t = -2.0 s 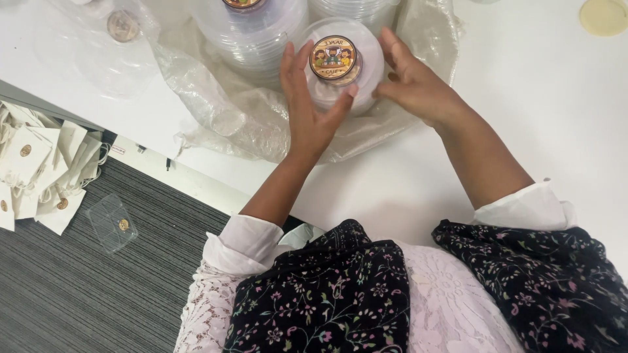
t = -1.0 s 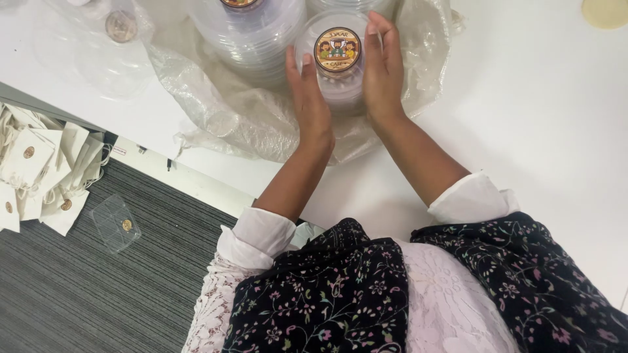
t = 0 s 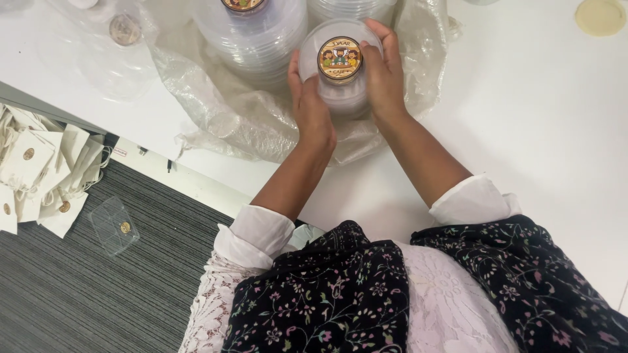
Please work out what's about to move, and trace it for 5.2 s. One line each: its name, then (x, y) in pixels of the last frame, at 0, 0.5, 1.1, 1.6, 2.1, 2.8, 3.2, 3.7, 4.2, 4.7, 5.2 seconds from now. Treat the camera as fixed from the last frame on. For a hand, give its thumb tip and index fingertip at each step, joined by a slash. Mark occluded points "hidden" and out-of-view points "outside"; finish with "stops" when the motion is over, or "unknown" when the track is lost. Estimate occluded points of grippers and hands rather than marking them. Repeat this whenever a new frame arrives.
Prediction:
tall stack of clear stickered lids: (341, 65) (343, 66) (347, 67) (353, 70) (349, 81) (284, 87) stops
clear lid with round sticker: hidden hidden hidden hidden hidden hidden outside (540, 138) (471, 134) (452, 134) (437, 137)
clear lid with round sticker: hidden hidden hidden hidden hidden hidden hidden hidden hidden (548, 92) (431, 105)
left hand: (312, 75)/(298, 51) (307, 60)/(301, 48) (321, 72)/(307, 44) (365, 127)/(348, 57) (356, 115)/(344, 63) (411, 128)/(417, 103) (489, 163)/(502, 130) (474, 139)/(488, 116) (443, 148)/(457, 126) (423, 136)/(439, 120) (402, 112)/(396, 71)
right hand: (366, 44)/(367, 24) (373, 34)/(367, 23) (372, 49)/(369, 25) (400, 84)/(429, 27) (450, 129)/(488, 83) (502, 145)/(525, 126) (555, 170)/(556, 164) (491, 156)/(549, 129) (595, 103)/outside (520, 130)/(525, 126) (489, 122)/(478, 125)

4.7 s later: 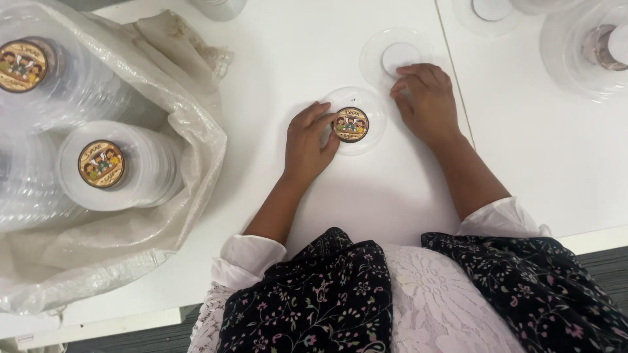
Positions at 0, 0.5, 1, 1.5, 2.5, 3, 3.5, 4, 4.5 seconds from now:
clear lid with round sticker: (350, 124) (333, 133) (333, 133) hidden hidden hidden hidden hidden hidden
clear lid with round sticker: (399, 60) (319, 110) (351, 126) (343, 127) (349, 124) stops
left hand: (331, 135)/(336, 117) (298, 127)/(280, 97) (346, 173)/(306, 98) (343, 167)/(317, 105) (351, 165)/(322, 108) stops
right hand: (398, 97)/(398, 92) (366, 103)/(362, 108) (364, 98)/(363, 85) (346, 99)/(343, 88) unknown

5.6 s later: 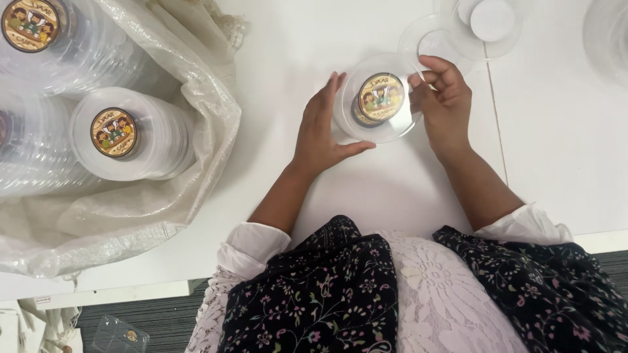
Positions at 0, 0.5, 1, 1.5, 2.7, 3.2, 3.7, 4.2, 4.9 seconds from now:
clear lid with round sticker: (381, 96) (372, 96) (371, 98) (369, 98) stops
left hand: (374, 149)/(335, 75) (368, 143)/(345, 74) (366, 145)/(347, 77) (366, 148)/(348, 78) (350, 141)/(339, 80) (350, 139)/(336, 82) (354, 141)/(336, 83) (359, 144)/(336, 81) (360, 143)/(337, 82)
right hand: (415, 81)/(421, 60) (401, 85)/(405, 64) (396, 93)/(397, 74) (395, 97)/(397, 70) (381, 145)/(390, 70) (381, 141)/(387, 68) (384, 139)/(392, 68) stops

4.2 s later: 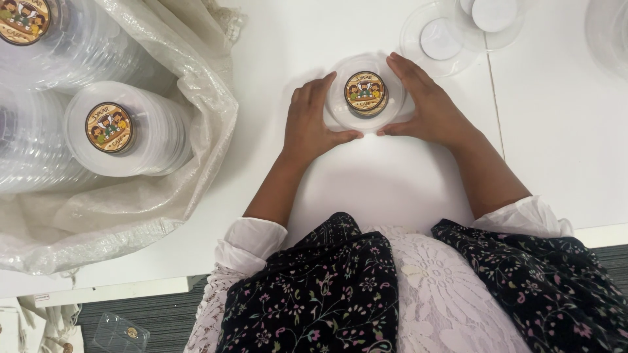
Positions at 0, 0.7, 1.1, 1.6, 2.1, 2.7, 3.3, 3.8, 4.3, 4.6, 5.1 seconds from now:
clear lid with round sticker: (495, 11) (495, 11) (502, 2) outside (355, 90) (374, 75) (366, 83) stops
clear lid with round sticker: (441, 39) (441, 39) (441, 39) (441, 39) (441, 39) (441, 39) (441, 39) (441, 39) (441, 36) (444, 29) (390, 56)
left hand: (357, 139)/(332, 75) (358, 138)/(334, 76) (362, 142)/(334, 74) (364, 135)/(333, 74) (321, 100)/(326, 94) (362, 128)/(333, 68) (362, 140)/(328, 73) (361, 135)/(328, 77) (366, 139)/(322, 67) (367, 133)/(328, 68) (343, 105)/(325, 70)
right hand: (383, 136)/(389, 59) (383, 135)/(393, 57) (473, 53)/(490, 17) (500, 38)/(500, 37) (397, 96)/(397, 67) (399, 83)/(416, 51) (388, 91)/(406, 56) (384, 96)/(401, 62) (422, 71)/(434, 49) (442, 73)/(448, 66) (453, 54)/(442, 61)

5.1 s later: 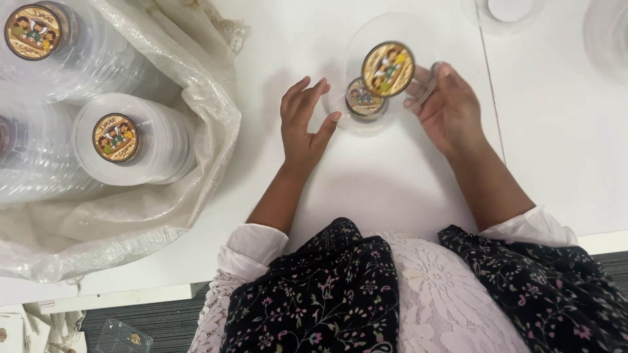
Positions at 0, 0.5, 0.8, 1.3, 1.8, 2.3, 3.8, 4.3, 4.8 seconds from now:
clear lid with round sticker: (388, 68) (393, 77) (373, 95) (363, 102) (367, 93) (363, 96) stops
clear lid with round sticker: (508, 5) (508, 5) (508, 5) (508, 5) (508, 5) (508, 5) (506, 10) (482, 25) (403, 94)
left hand: (343, 114)/(325, 81) (332, 113)/(325, 87) (331, 110)/(326, 93) (329, 104)/(324, 85) (367, 146)/(328, 72) (362, 144)/(327, 78) (368, 150)/(325, 76) (369, 150)/(328, 80) (367, 146)/(327, 83)
right hand: (448, 65)/(438, 71) (409, 108)/(421, 56) (389, 114)/(397, 70) (396, 99)/(400, 78) (400, 91)/(405, 71) (395, 93)/(400, 75) (465, 40)/outside (449, 55)/(484, 11) (480, 98)/(399, 68)

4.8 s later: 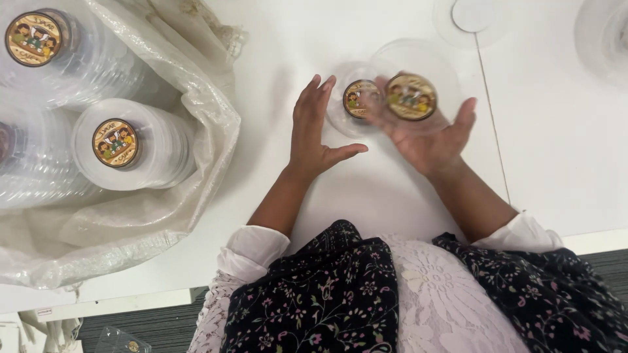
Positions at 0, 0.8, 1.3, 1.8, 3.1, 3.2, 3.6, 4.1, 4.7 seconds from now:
clear lid with round sticker: (410, 94) (378, 105) (373, 105) (366, 103) stops
clear lid with round sticker: (474, 13) (474, 13) (474, 13) (474, 13) (474, 13) (474, 13) (474, 13) (468, 23) (366, 69)
left hand: (368, 146)/(328, 84) (375, 156)/(334, 82) (368, 149)/(334, 76) (359, 144)/(332, 77) (357, 141)/(334, 80) (356, 141)/(334, 81) (357, 140)/(333, 81) (363, 145)/(337, 80) (341, 117)/(335, 104)
right hand: (480, 100)/(401, 70) (398, 106)/(414, 65) (383, 118)/(396, 69) (364, 150)/(383, 71) (364, 147)/(395, 63) (363, 147)/(394, 63) (365, 147)/(392, 64) (458, 65)/(469, 54) (424, 88)/(424, 79)

